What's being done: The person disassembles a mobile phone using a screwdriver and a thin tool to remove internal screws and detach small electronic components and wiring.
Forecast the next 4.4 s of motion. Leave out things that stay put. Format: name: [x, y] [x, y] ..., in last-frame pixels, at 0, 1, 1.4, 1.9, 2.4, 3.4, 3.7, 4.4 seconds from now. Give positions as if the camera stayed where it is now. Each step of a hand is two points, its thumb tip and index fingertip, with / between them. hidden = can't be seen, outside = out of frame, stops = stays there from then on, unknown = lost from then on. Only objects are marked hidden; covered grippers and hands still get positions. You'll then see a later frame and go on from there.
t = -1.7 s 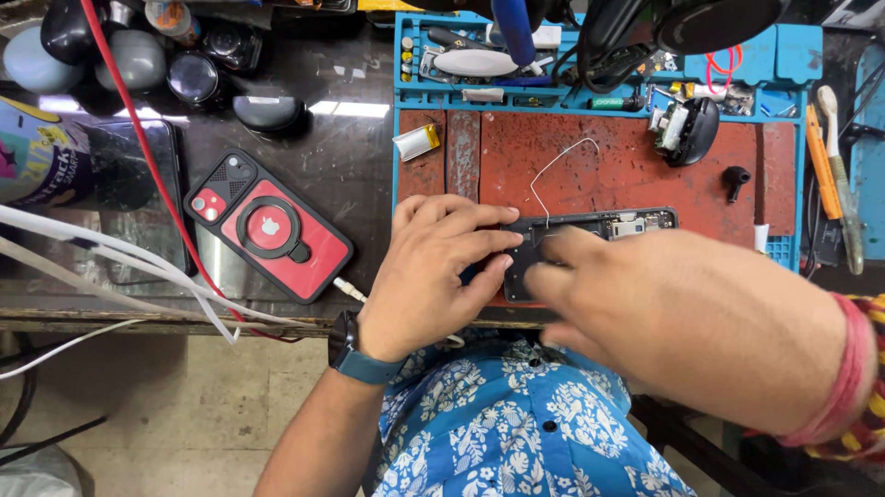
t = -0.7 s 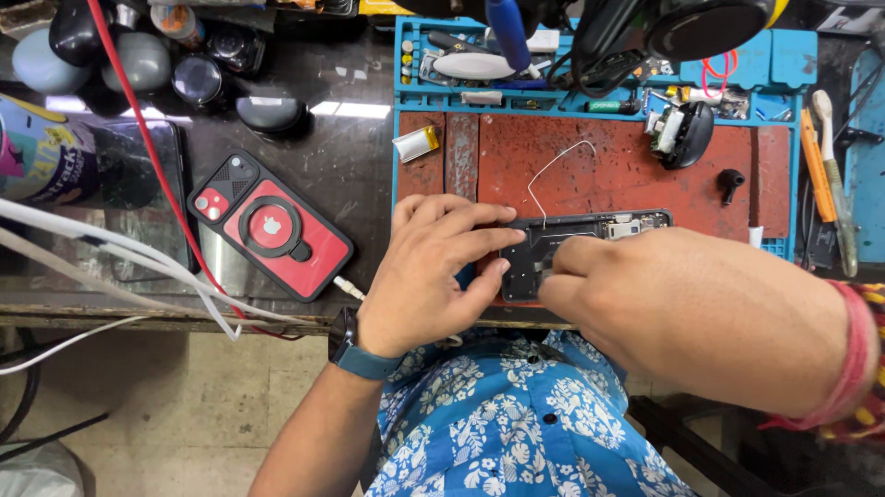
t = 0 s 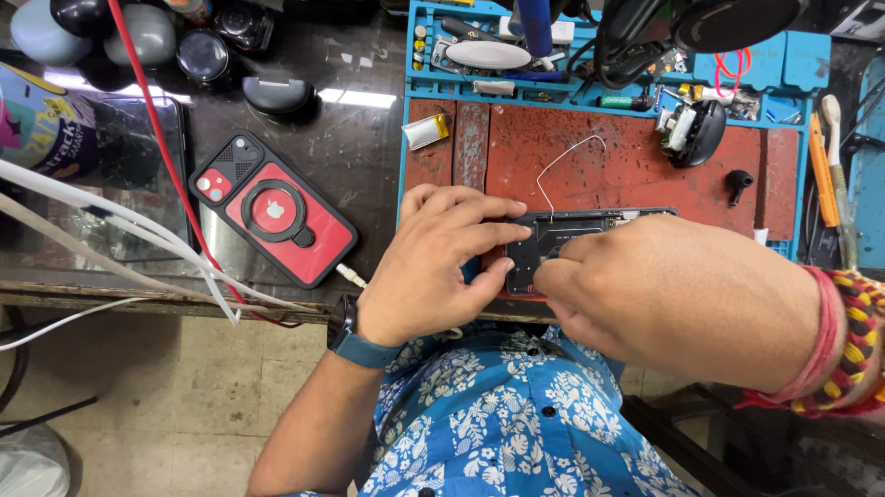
red precision screwdriver: hidden hidden hidden [569, 236] [629, 232] [529, 228] [536, 259] [553, 294]
left hand: [503, 266]/[521, 237] [501, 265]/[519, 236] [500, 264]/[521, 232] [518, 259]/[522, 225] [519, 210]/[524, 194] [472, 212]/[506, 178] [471, 212]/[505, 178] [501, 255]/[516, 174]
right hand: [569, 323]/[573, 303] [562, 342]/[532, 290] [589, 352]/[553, 308] [611, 262]/[597, 242] [632, 253]/[616, 221] [537, 238]/[555, 220] [541, 277]/[532, 243] [536, 308]/[526, 238]

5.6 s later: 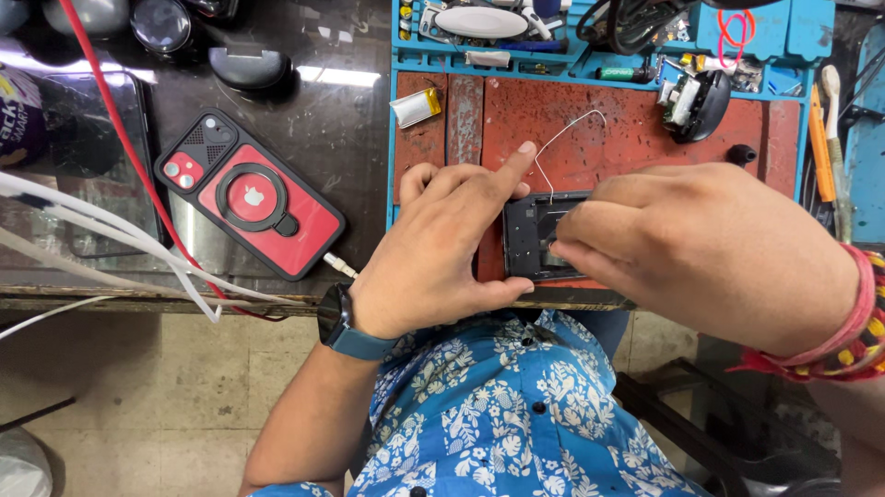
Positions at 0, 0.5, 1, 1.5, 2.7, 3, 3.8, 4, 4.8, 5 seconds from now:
red precision screwdriver: [553, 247] hidden hidden hidden [564, 251] [575, 239] [609, 205] [601, 193] [594, 186] [578, 202]
right hand: [576, 266]/[587, 242] [583, 213]/[600, 197] [559, 247]/[574, 224] [554, 234]/[586, 215] [582, 276]/[607, 254] [580, 271]/[619, 260] [631, 232]/[612, 188] [610, 221]/[604, 178] [594, 207]/[583, 174] [572, 217]/[562, 191]

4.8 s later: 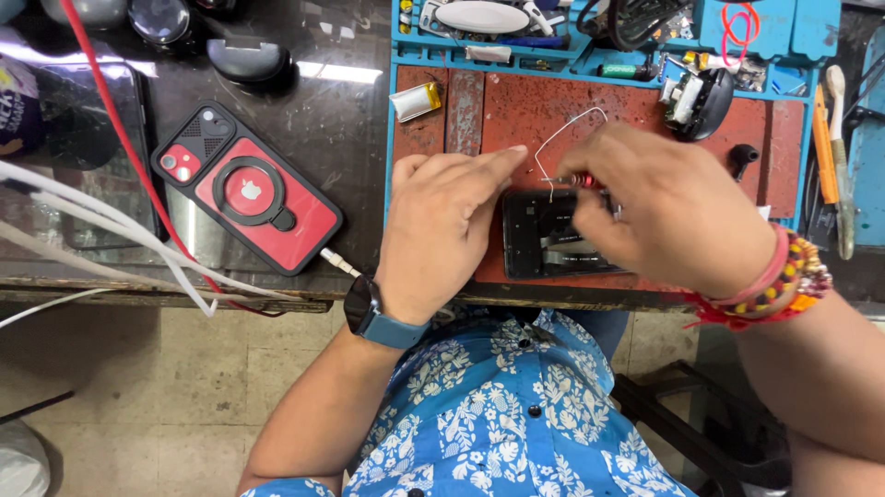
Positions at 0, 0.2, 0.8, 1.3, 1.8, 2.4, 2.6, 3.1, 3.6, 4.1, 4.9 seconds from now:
opened black smartphone: [588, 233] [588, 233] [588, 233] [588, 233] [588, 233] [579, 235] [581, 236] [579, 235] [583, 234] [597, 233] [611, 186]
red precision screwdriver: [585, 179] [569, 195] [520, 217] [569, 165] [564, 224] [542, 226] [543, 227] [545, 226] [565, 215] [629, 259] [688, 184]
small black cover plate: [521, 235] [521, 235] [521, 235] [521, 235] [521, 235] [521, 235] [521, 235] [521, 235] [521, 235] [528, 236] [559, 233]
left hand: [496, 188]/[521, 145] [482, 192]/[509, 116] [506, 232]/[470, 96] [485, 212]/[466, 102] [502, 251]/[490, 107] [526, 305]/[522, 125] [527, 304]/[523, 125] [527, 304]/[521, 126] [531, 300]/[523, 127] [546, 293]/[507, 119] [502, 213]/[462, 114]
right hand: [584, 200]/[574, 168] [563, 210]/[553, 184] [532, 226]/[535, 202] [560, 172]/[556, 151] [603, 246]/[575, 211] [580, 261]/[561, 229] [579, 263]/[560, 230] [568, 253]/[570, 208] [597, 233]/[589, 211] [624, 296]/[617, 246] [688, 192]/[664, 150]

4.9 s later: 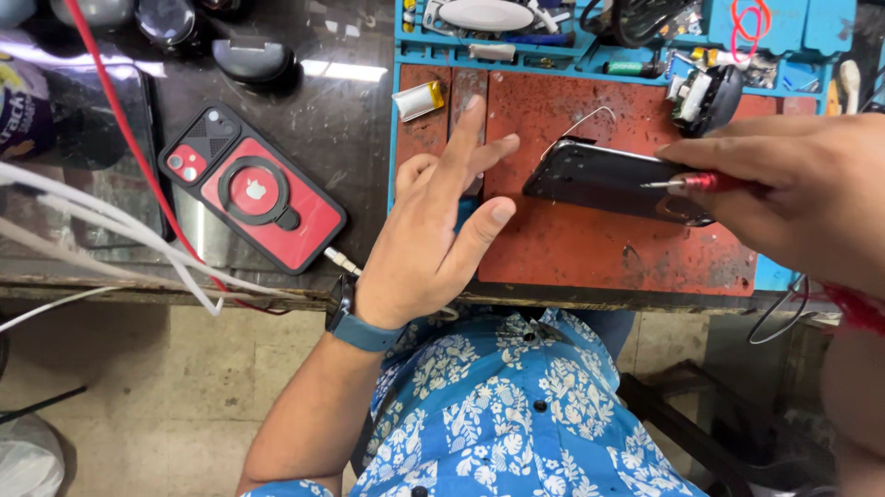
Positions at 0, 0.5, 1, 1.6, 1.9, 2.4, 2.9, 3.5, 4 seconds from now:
opened black smartphone: [621, 184] [659, 237] [627, 255] stops
red precision screwdriver: [701, 182] [708, 324] [654, 324] [563, 265] [549, 244] [594, 286] [604, 312] [682, 229] [683, 271]
small black cover plate: [566, 232] [584, 231] [557, 251] [548, 234] [548, 234] [556, 249] [568, 243] [648, 169] [653, 170]
left hand: [508, 211]/[469, 110] [512, 212]/[496, 123] [541, 280]/[550, 152] [540, 285]/[553, 150] [540, 283]/[551, 149] [538, 303]/[553, 148] [536, 303]/[553, 146] [542, 298]/[572, 215] [540, 307]/[564, 264]
right hand: [700, 190]/[676, 148] [702, 292]/[687, 261] [633, 316]/[629, 286] [570, 267]/[556, 240] [558, 246]/[573, 235] [565, 310]/[573, 228] [573, 288]/[577, 242] [666, 200]/[658, 166] [682, 255]/[663, 220]

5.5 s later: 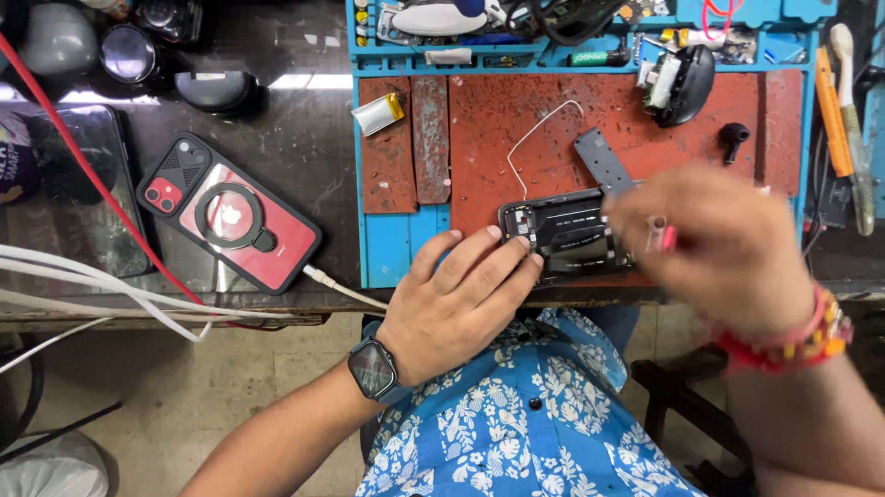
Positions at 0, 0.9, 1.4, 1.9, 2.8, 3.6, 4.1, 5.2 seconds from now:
red precision screwdriver: [664, 237] [663, 183] [653, 338] [660, 304] [661, 355] [641, 374] [659, 387] [616, 370]
thin white antenna wire: [526, 135] [559, 250] [576, 310] [659, 289] [573, 317] [565, 304] [555, 320] [550, 348]
left hand: [510, 292]/[535, 261] [516, 303]/[529, 265] [541, 351]/[537, 322] [569, 372]/[554, 329] [546, 347]/[544, 311] [540, 352]/[533, 325] [515, 335]/[519, 321] [515, 352]/[541, 341]
right hand: [614, 229]/[612, 210] [622, 170]/[628, 151] [610, 301]/[617, 285] [628, 310]/[621, 310] [587, 328]/[602, 318] [595, 314]/[613, 311] [610, 378]/[610, 335] [558, 357]/[561, 340]

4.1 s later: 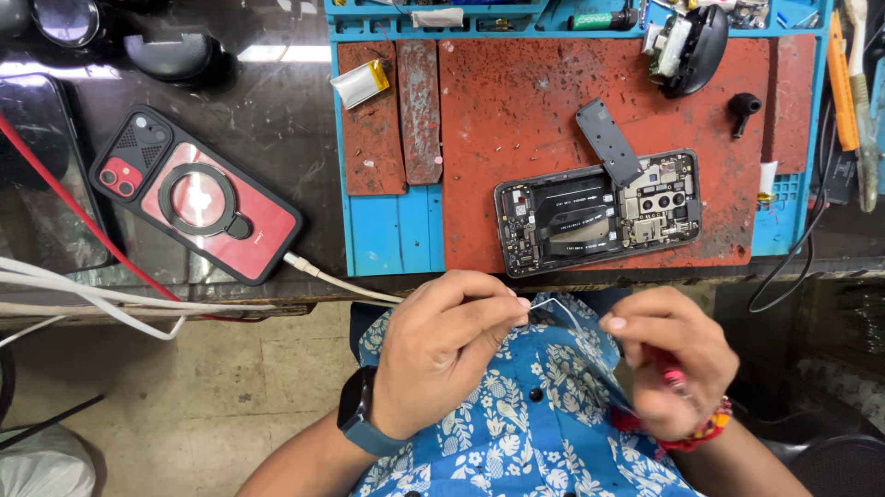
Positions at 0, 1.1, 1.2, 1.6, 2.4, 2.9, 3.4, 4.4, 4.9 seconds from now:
red precision screwdriver: [672, 374] [623, 355] [622, 352] [635, 317] [628, 304] [631, 303] [650, 299] [747, 271] [732, 284]
thin white antenna wire: [560, 305] [554, 334] [555, 330] [567, 303] [565, 304] [568, 300] [587, 300] [678, 283] [660, 292]
left hand: [517, 322]/[522, 307] [517, 340]/[547, 329] [526, 341]/[545, 323] [519, 308]/[520, 276] [505, 281]/[506, 260] [504, 281]/[506, 259] [505, 278]/[506, 256] [558, 280]/[562, 250] [556, 281]/[559, 250]
right hand: [619, 365]/[619, 319] [561, 341]/[564, 325] [562, 338]/[567, 322] [573, 300]/[581, 298] [570, 289]/[579, 293] [573, 286]/[581, 285] [594, 282]/[600, 280] [719, 259]/[703, 257] [693, 279]/[678, 272]

